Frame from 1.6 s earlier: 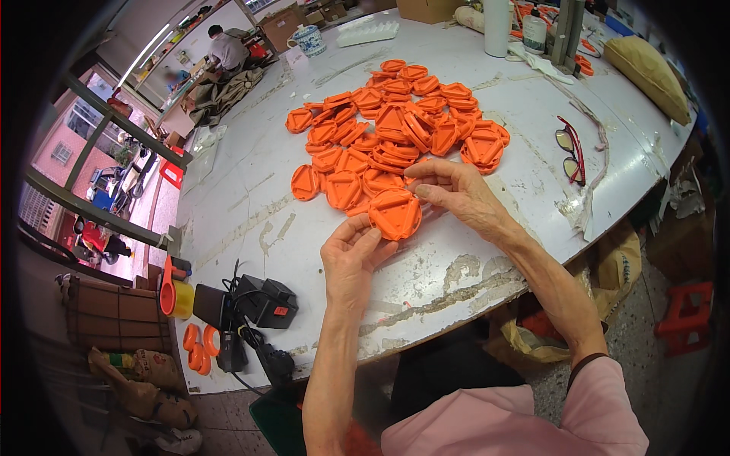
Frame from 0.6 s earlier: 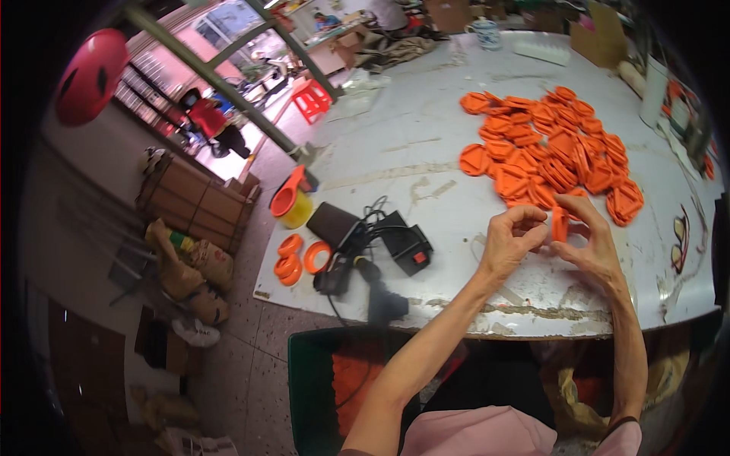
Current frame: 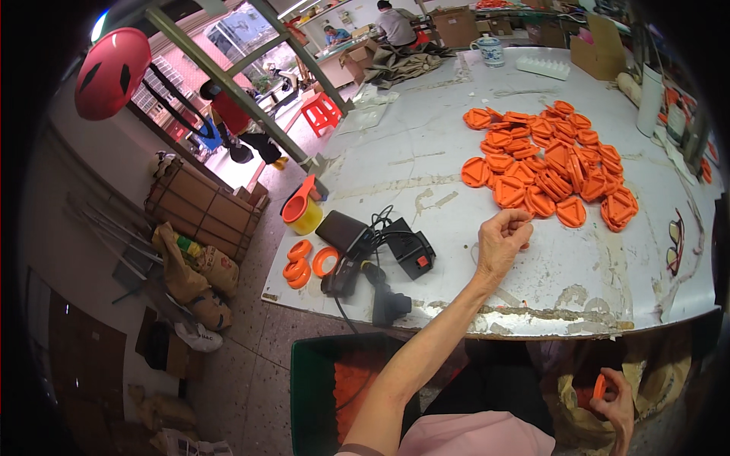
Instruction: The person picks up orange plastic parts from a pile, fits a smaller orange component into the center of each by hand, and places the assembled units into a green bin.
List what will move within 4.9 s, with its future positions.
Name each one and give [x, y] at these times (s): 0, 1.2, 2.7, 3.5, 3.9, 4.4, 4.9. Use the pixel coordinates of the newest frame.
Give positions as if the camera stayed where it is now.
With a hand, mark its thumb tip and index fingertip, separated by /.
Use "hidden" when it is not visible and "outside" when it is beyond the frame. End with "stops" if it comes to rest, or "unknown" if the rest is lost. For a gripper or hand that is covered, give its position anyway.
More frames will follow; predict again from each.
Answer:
orange plastic disc with triangle: [540, 202] [521, 207] [507, 223] [502, 215] [509, 223] [513, 220] [518, 228]
left hand: [530, 226]/[528, 219] [488, 215]/[480, 204] [503, 216]/[496, 200] [490, 212]/[488, 198] [506, 222]/[501, 208] [502, 215]/[504, 207] [509, 224]/[509, 209]
right hand: [592, 405]/[603, 373] [528, 229]/[528, 200] [527, 232]/[525, 194] [531, 223]/[523, 196] [538, 223]/[528, 197] [538, 221]/[528, 196] [525, 244]/[527, 193]

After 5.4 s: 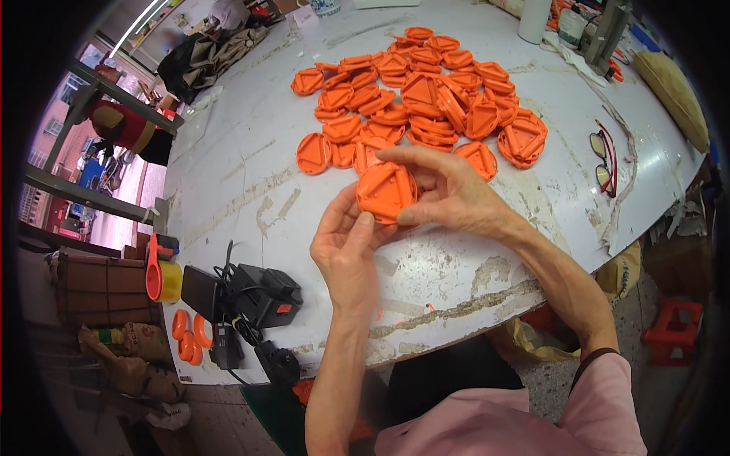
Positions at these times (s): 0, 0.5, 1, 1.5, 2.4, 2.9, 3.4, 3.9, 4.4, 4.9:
left hand: [367, 213]/[360, 184] [352, 208]/[346, 185] [361, 209]/[353, 188] [375, 211]/[359, 186] [382, 213]/[360, 182] [363, 213]/[355, 184] [363, 217]/[355, 184] [361, 206]/[354, 182] [367, 211]/[354, 187] [373, 211]/[356, 186]
right hand: [401, 216]/[380, 159] [407, 193]/[388, 166] [410, 202]/[388, 172] [414, 193]/[391, 168] [415, 189]/[396, 164] [409, 196]/[393, 174] [408, 208]/[390, 182] [406, 207]/[389, 184] [410, 211]/[386, 188] [408, 207]/[391, 181]

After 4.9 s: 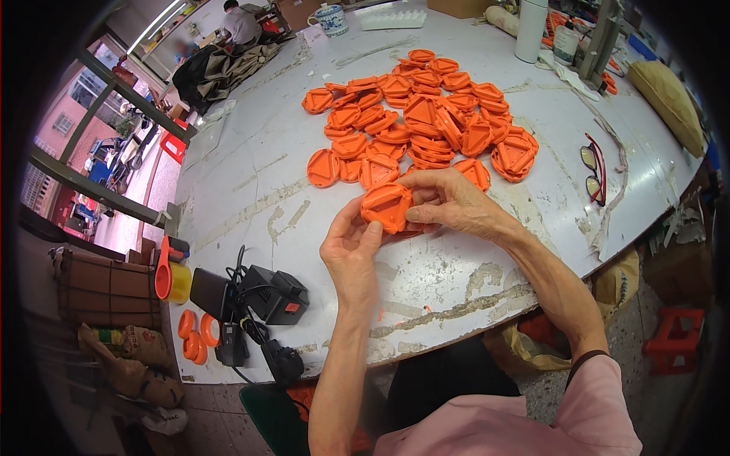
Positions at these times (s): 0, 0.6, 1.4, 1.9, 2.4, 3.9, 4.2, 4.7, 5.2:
orange plastic disc with triangle: [387, 206] [387, 203] [408, 382] [342, 433] hidden hidden hidden hidden hidden
orange plastic disc with triangle: [405, 223] [405, 223] [405, 223] [405, 223] [405, 223] [394, 205] [391, 200] stops
left hand: [378, 221]/[363, 198] [381, 223]/[363, 196] [389, 394]/[376, 373] [336, 440]/[335, 435] [344, 418]/[338, 409] [384, 221]/[368, 195] [381, 216]/[366, 191] [383, 218]/[368, 192] [374, 212]/[370, 189]
right hand: [410, 217]/[395, 194] [409, 204]/[400, 185] [430, 157]/[417, 149] [446, 155]/[435, 139] [419, 201]/[406, 179] [418, 217]/[407, 176] [419, 214]/[401, 181] [415, 199]/[402, 179] [417, 192]/[406, 179]

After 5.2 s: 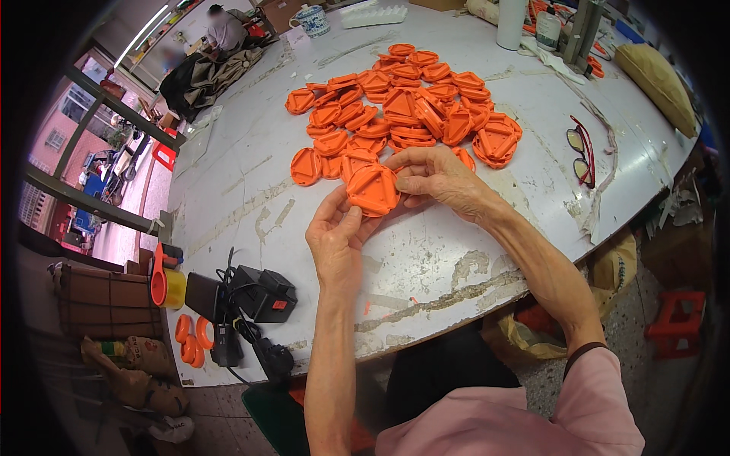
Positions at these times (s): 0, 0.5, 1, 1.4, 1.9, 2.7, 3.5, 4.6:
left hand: [356, 206]/[351, 184] [359, 208]/[354, 185] [358, 203]/[356, 185] [354, 204]/[352, 187] [357, 204]/[354, 187] [371, 211]/[357, 186] stops
right hand: [397, 184]/[386, 172] [399, 184]/[386, 172] [400, 183]/[387, 169] [394, 190]/[382, 173] [395, 184]/[384, 171] [399, 176]/[389, 168] [395, 185]/[386, 172] [400, 201]/[383, 179]

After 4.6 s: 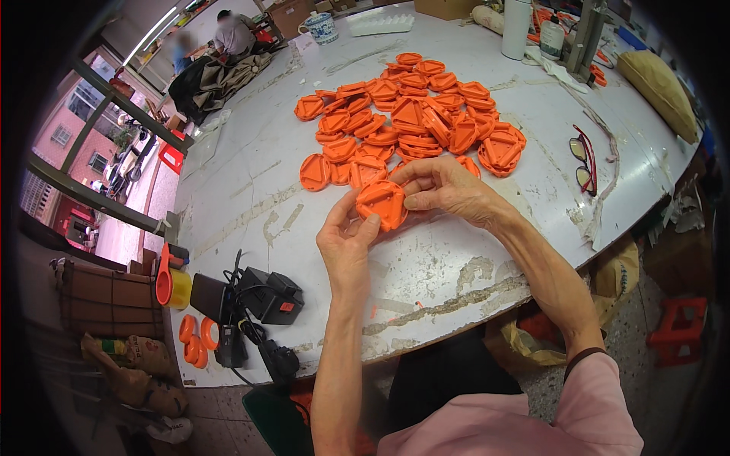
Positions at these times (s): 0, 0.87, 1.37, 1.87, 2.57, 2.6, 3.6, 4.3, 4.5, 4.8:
orange plastic disc with triangle: [382, 204] [390, 222] [347, 423] hidden hidden hidden hidden hidden hidden hidden
orange plastic disc with triangle: [367, 171] [367, 171] [367, 171] [367, 171] [362, 183] [363, 184] [381, 206] [373, 198] stops
left hand: [377, 216]/[359, 192] [384, 230]/[367, 204] [347, 421]/[337, 413] [336, 431]/[326, 425] [363, 244]/[350, 216] [360, 229]/[344, 201] [366, 209]/[359, 192] [362, 208]/[353, 194] [365, 210]/[354, 193] [367, 211]/[354, 193]
right hand: [408, 207]/[391, 186] [412, 196]/[402, 192] [418, 179]/[411, 168] [415, 173]/[409, 163] [371, 185]/[363, 151] [370, 186]/[360, 152] [392, 184]/[378, 161] [398, 194]/[382, 174] stops

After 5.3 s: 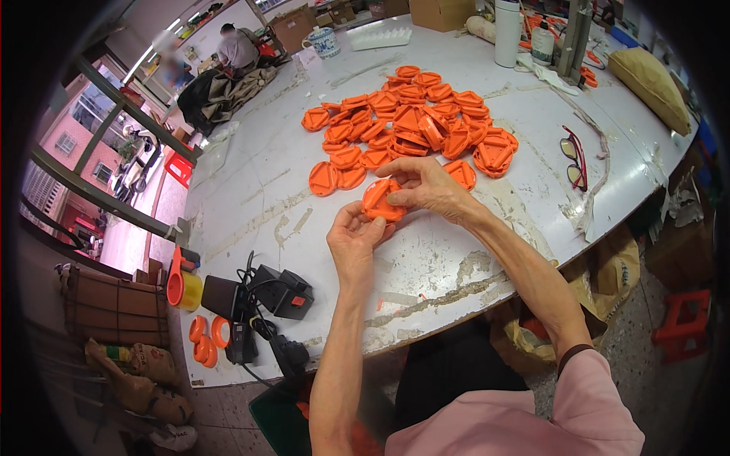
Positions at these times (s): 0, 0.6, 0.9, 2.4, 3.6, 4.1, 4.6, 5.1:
orange plastic disc with triangle: [323, 179] [323, 179] [323, 179] [323, 179] [383, 205] [386, 211] [380, 206] [380, 204]
left hand: [381, 217]/[370, 202] [384, 215]/[374, 193] [384, 215]/[377, 197] [391, 218]/[397, 216] [373, 212]/[370, 198] [376, 216]/[364, 195] [372, 215]/[358, 194] [370, 215]/[356, 193]
right hand: [391, 202]/[379, 179] [393, 196]/[386, 179] [391, 198]/[382, 185] [414, 209]/[392, 188] [401, 191]/[379, 211] [403, 178]/[383, 207] [401, 200]/[385, 207] [403, 204]/[386, 203]

